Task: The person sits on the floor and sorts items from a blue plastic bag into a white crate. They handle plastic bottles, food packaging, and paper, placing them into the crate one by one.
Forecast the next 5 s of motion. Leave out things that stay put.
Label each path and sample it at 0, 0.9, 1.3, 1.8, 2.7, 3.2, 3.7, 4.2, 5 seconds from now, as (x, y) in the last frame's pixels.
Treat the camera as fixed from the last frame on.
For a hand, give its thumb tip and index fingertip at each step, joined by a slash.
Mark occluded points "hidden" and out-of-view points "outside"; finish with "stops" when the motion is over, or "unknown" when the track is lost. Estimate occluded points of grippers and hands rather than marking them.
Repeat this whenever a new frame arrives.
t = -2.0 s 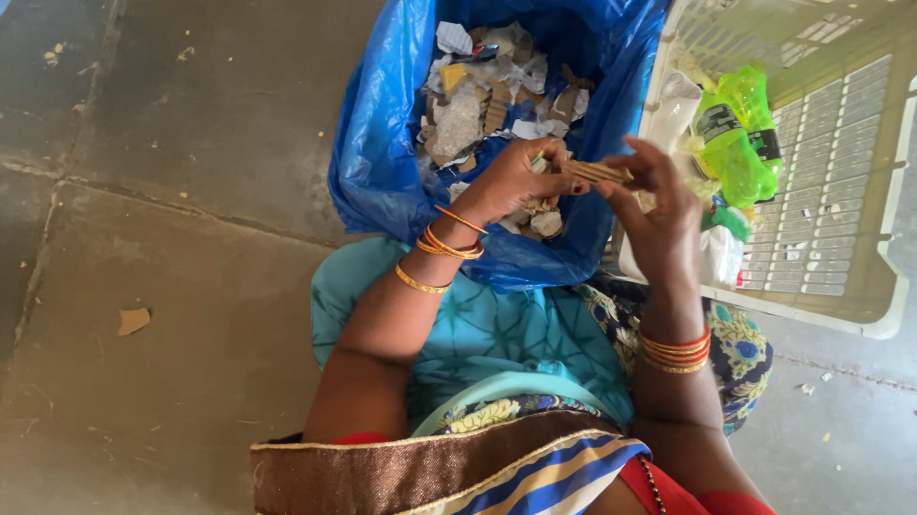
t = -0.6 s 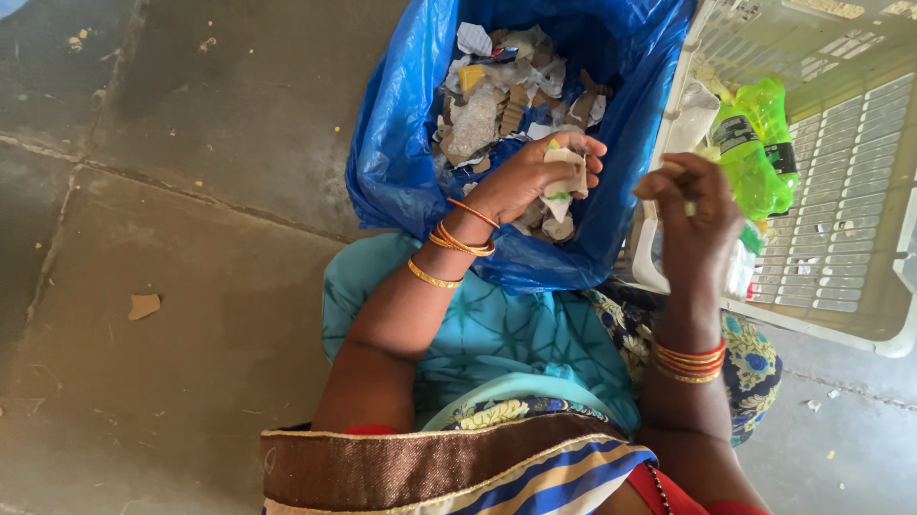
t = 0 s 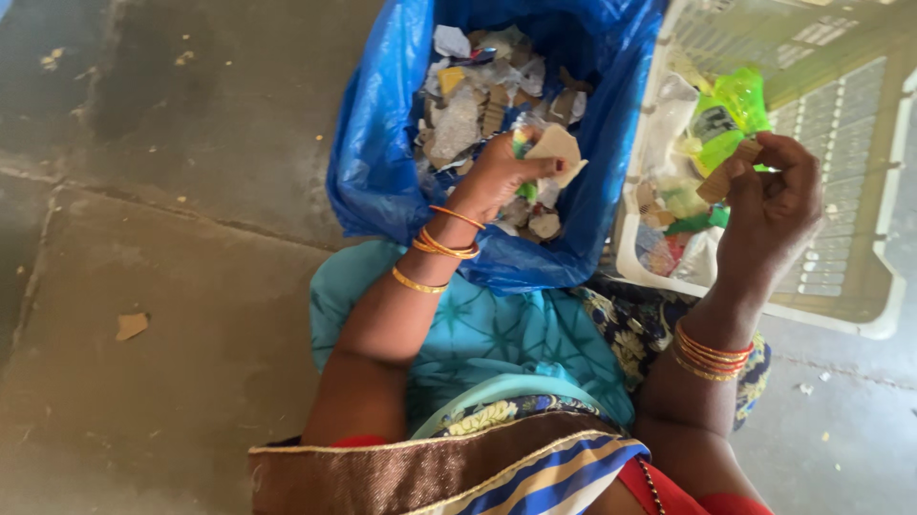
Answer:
tan cardboard piece: (555, 152) (611, 177) (675, 193) stops
small white paper scrap: hidden (560, 172) (558, 168) (586, 176) hidden hidden hidden hidden hidden
green and yellow wrapper scrap: (527, 186) (537, 180) (534, 182) (548, 172) (554, 178) (656, 156) hidden hidden hidden
crumpled pinkish paper scrap: hidden hidden hidden hidden hidden (538, 185) (556, 168) (541, 194) (575, 186)
left hand: (561, 164)/(561, 144) (555, 158)/(571, 147) (544, 164)/(568, 141) (570, 195)/(590, 159) (573, 192)/(568, 198) (551, 150)/(560, 165) (551, 165)/(556, 136) (561, 170)/(563, 149) (574, 200)/(588, 130)
right hand: (740, 167)/(759, 145) (630, 176)/(630, 162) (703, 156)/(716, 141) (611, 175)/(608, 164) (636, 183)/(653, 162) (704, 167)/(703, 160) (647, 182)/(665, 160) (552, 202)/(574, 153) (587, 187)/(599, 159)

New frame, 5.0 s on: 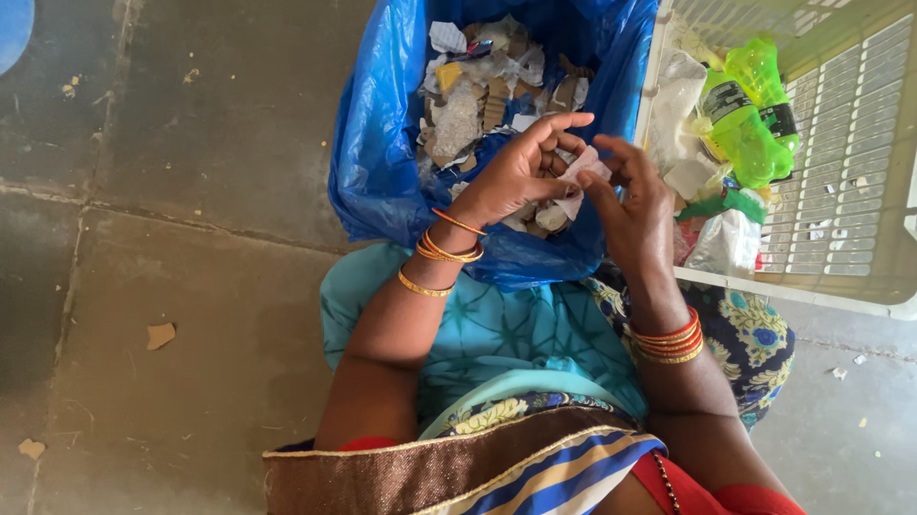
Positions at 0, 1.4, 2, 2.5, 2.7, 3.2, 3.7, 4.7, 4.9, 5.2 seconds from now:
crumpled pinkish paper scrap: (580, 175) hidden (675, 232) (675, 232) (675, 232) (675, 232) hidden hidden hidden hidden
bunch of paper and cardboard scraps: (463, 113) (463, 113) (493, 56) (501, 53) (493, 56) (489, 67) (529, 114) (528, 140) (538, 149) (550, 164)
white printed paper piece: hidden hidden hidden hidden hidden (514, 80) (575, 132) (614, 152) (617, 160) (626, 173)
left hand: (578, 190)/(590, 115) (486, 81)/(491, 66) (501, 94)/(466, 33) (498, 77)/(484, 31) (478, 77)/(476, 53) (491, 43)/(487, 32) (541, 99)/(545, 79) (551, 133)/(560, 124) (569, 143)/(577, 131) (590, 169)/(585, 156)
right hand: (591, 176)/(602, 145) (913, 149)/(914, 140) (895, 138)/(899, 127) (830, 132)/(833, 121) (834, 136)/(839, 123) (768, 152)/(778, 134) (654, 148)/(655, 139) (663, 148)/(660, 134) (661, 150)/(658, 137) (658, 153)/(655, 143)

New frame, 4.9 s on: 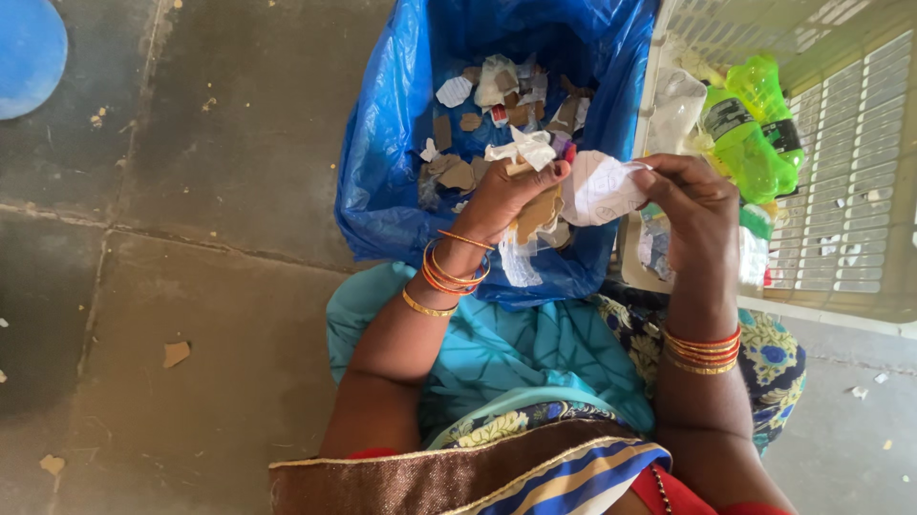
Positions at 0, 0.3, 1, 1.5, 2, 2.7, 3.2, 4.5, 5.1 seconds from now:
bunch of paper and cardboard scraps: (529, 179) (541, 192) (529, 212) (521, 207) (522, 206) (522, 208) (520, 210) (514, 193) (515, 194)
white printed paper piece: (605, 187) (613, 200) (617, 204) (605, 194) (610, 192) (610, 193) (614, 194) (627, 171) (631, 171)
rounded white paper piece: hidden (583, 225) (575, 236) (574, 228) (575, 228) (577, 232) (576, 233) (569, 203) (571, 200)
left hand: (556, 173)/(566, 161) (576, 197)/(575, 185) (550, 195)/(558, 169) (554, 199)/(548, 160) (563, 192)/(545, 184) (559, 198)/(552, 161) (556, 199)/(547, 160) (546, 180)/(546, 169) (550, 177)/(542, 171)
right hand: (645, 177)/(642, 165) (643, 180)/(641, 170) (661, 174)/(648, 159) (646, 191)/(643, 183) (659, 185)/(645, 186) (666, 185)/(657, 188) (669, 184)/(661, 182) (685, 183)/(674, 174) (669, 189)/(679, 176)

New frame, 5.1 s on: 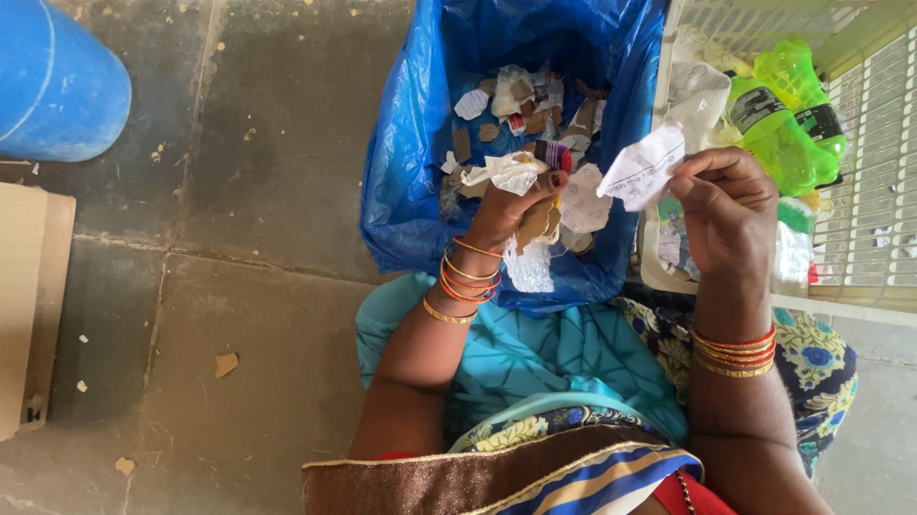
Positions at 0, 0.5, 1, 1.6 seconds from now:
white printed paper piece: (643, 166) (700, 136) (704, 152) hidden
rounded white paper piece: (583, 199) (589, 195) (594, 198) (613, 178)
left hand: (560, 177)/(553, 172) (563, 177)/(562, 163) (567, 184)/(568, 169) (552, 195)/(550, 161)
right hand: (684, 183)/(693, 168) (726, 165)/(729, 148) (614, 203)/(610, 195) (657, 179)/(650, 168)

